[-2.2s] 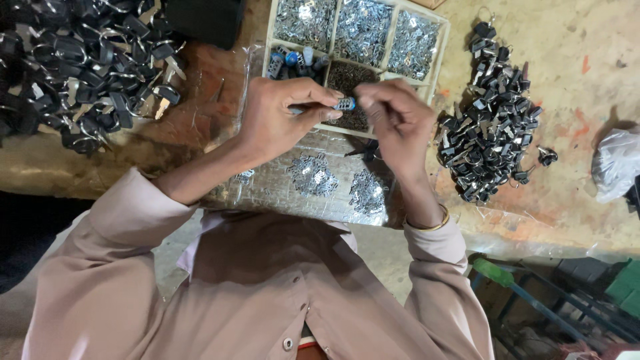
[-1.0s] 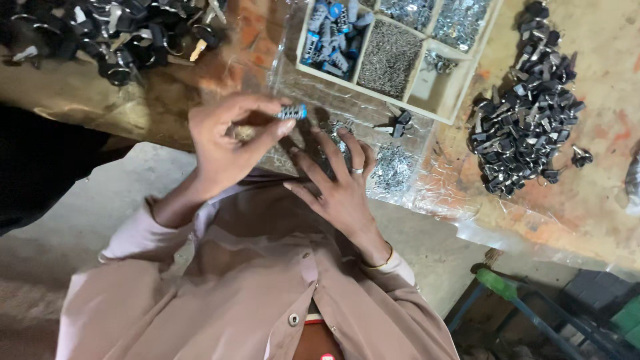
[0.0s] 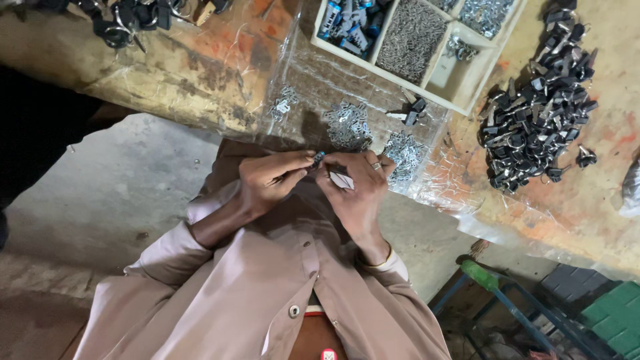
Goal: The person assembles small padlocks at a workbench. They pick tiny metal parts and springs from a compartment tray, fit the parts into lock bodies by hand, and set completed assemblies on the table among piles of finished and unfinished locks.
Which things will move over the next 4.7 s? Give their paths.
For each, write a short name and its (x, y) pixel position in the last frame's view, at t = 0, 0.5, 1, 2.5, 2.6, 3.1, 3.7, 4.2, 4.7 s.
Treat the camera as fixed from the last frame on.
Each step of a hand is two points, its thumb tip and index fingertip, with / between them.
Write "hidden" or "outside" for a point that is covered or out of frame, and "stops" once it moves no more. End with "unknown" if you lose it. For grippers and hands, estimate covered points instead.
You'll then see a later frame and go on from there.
blue-capped lock cylinder: (317, 158) (261, 141) (312, 159) (327, 161) (327, 161) (333, 164) stops
left hand: (305, 167)/(307, 156) (259, 151)/(249, 140) (304, 167)/(302, 156) (318, 169)/(317, 157) (319, 170)/(318, 158) (322, 171)/(323, 158) (321, 170)/(322, 166) (325, 172)/(324, 160) (323, 171)/(324, 160)
right hand: (324, 169)/(329, 162) (293, 146)/(300, 126) (344, 170)/(340, 160) (343, 178)/(348, 172) (344, 180)/(349, 178) (340, 175)/(347, 168) (336, 175)/(349, 169) (346, 183)/(349, 179) (337, 176)/(344, 169)

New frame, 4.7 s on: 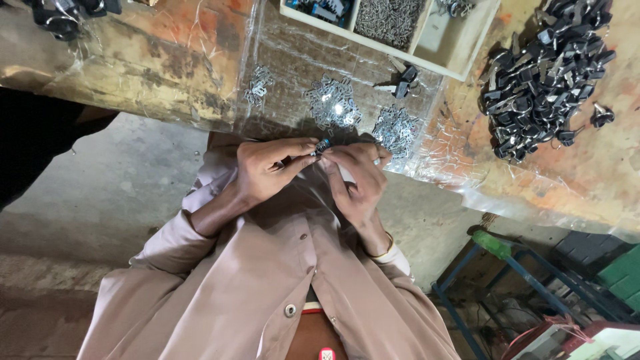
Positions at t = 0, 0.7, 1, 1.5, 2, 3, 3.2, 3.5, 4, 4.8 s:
blue-capped lock cylinder: (321, 147) (321, 152) (316, 148) (313, 145) (316, 142) (253, 134) (249, 133) (264, 134) (300, 137) (304, 136)
left hand: (310, 156)/(310, 144) (313, 159)/(309, 148) (308, 156)/(303, 145) (308, 153)/(303, 142) (302, 154)/(304, 141) (250, 147)/(238, 136) (249, 145)/(236, 136) (262, 146)/(252, 136) (296, 148)/(289, 135) (292, 149)/(291, 137)
right hand: (325, 160)/(331, 153) (350, 162)/(371, 148) (343, 168)/(368, 148) (343, 162)/(347, 160) (319, 156)/(336, 139) (276, 146)/(281, 109) (266, 148)/(266, 108) (296, 161)/(295, 151) (322, 146)/(324, 140) (304, 150)/(315, 138)

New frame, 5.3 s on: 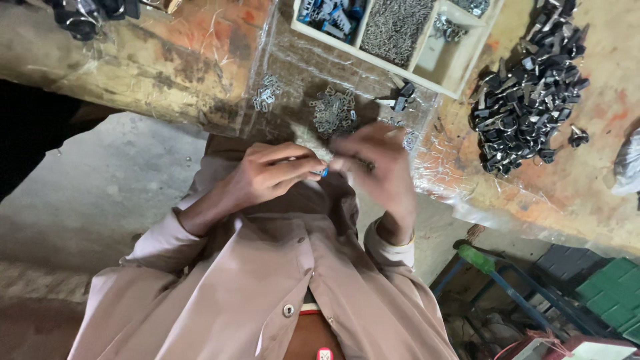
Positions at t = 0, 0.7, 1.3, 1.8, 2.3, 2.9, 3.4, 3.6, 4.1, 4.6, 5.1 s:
blue-capped lock cylinder: (320, 171) (320, 146) hidden hidden hidden hidden hidden hidden hidden hidden hidden
black-headed keys on a ring: (402, 96) (366, 146) hidden hidden hidden hidden hidden hidden hidden hidden hidden
left hand: (313, 173)/(319, 164) (310, 146)/(318, 135) (330, 167)/(323, 149) (325, 156)/(323, 146) (327, 122)/(330, 106) outside (392, 14)/outside (390, 20)/outside (394, 18)/outside (386, 32)/(393, 7) (385, 24)/(391, 3)
right hand: (333, 159)/(345, 137) (357, 152)/(365, 137) (521, 67)/(517, 58) outside (505, 118)/(514, 118) (405, 102)/(422, 96) (414, 55)/(420, 45) (405, 40)/(416, 30) (422, 28)/(428, 13) (413, 22)/(413, 12) (413, 28)/(418, 6)

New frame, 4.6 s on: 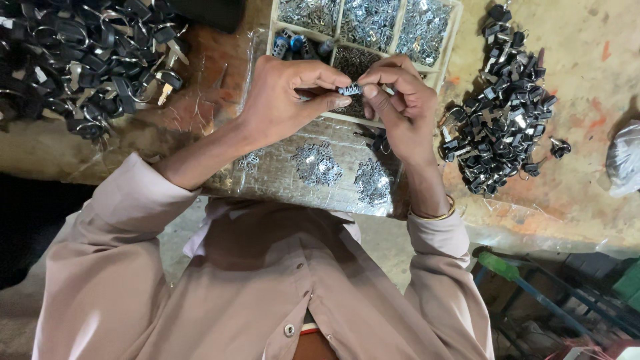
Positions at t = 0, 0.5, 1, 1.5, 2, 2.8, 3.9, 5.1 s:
right hand: (366, 88)/(363, 81) (369, 90)/(368, 74) (367, 85)/(369, 79) (355, 89)/(359, 82) (364, 85)/(363, 76) (353, 90)/(354, 80) (355, 94)/(374, 60) (363, 86)/(363, 79)

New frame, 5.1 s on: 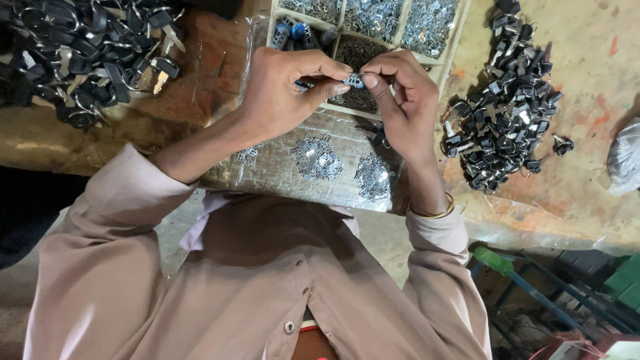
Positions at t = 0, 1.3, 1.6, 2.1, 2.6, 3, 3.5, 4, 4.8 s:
blue-capped lock cylinder: (354, 80) (351, 77) (350, 70) (312, 131) (303, 202) (312, 200) (313, 201) (303, 195) (304, 195)
left hand: (342, 85)/(344, 72) (341, 80)/(341, 68) (341, 75)/(340, 60) (300, 134)/(295, 124) (294, 211)/(295, 196) (303, 210)/(302, 197) (302, 210)/(302, 200) (296, 205)/(295, 192) (295, 205)/(294, 194)
right hand: (367, 77)/(367, 69) (393, 65)/(384, 44) (390, 130)/(394, 121) (329, 194)/(338, 181) (340, 206)/(337, 199) (327, 208)/(333, 203) (328, 208)/(327, 197) (324, 216)/(326, 214) (308, 205)/(315, 199)

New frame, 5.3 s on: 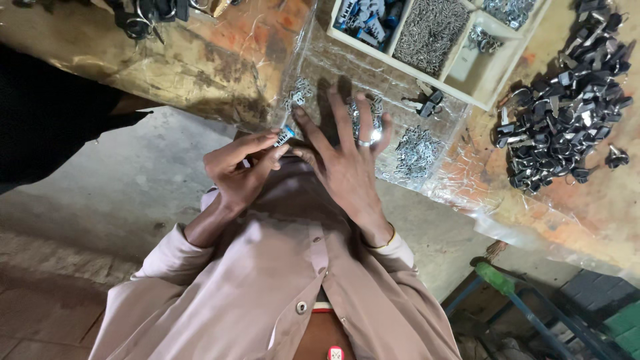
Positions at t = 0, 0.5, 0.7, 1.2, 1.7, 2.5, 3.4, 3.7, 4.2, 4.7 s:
blue-capped lock cylinder: (283, 136) (338, 150) (345, 151) (351, 156) (343, 156) (342, 153) (268, 132) (291, 139) (306, 144) (324, 148)
left hand: (282, 149)/(274, 137) (329, 159)/(330, 144) (333, 160)/(336, 146) (335, 168)/(342, 160) (330, 164)/(334, 151) (333, 162)/(334, 147) (268, 144)/(257, 133) (288, 152)/(280, 139) (301, 155)/(297, 140) (315, 159)/(314, 144)
right hand: (300, 153)/(304, 121) (351, 163)/(354, 158) (355, 165)/(363, 154) (352, 171)/(362, 163) (375, 180)/(396, 172) (352, 166)/(371, 153) (285, 147)/(288, 113) (317, 160)/(333, 122) (328, 167)/(334, 162) (332, 163)/(337, 155)

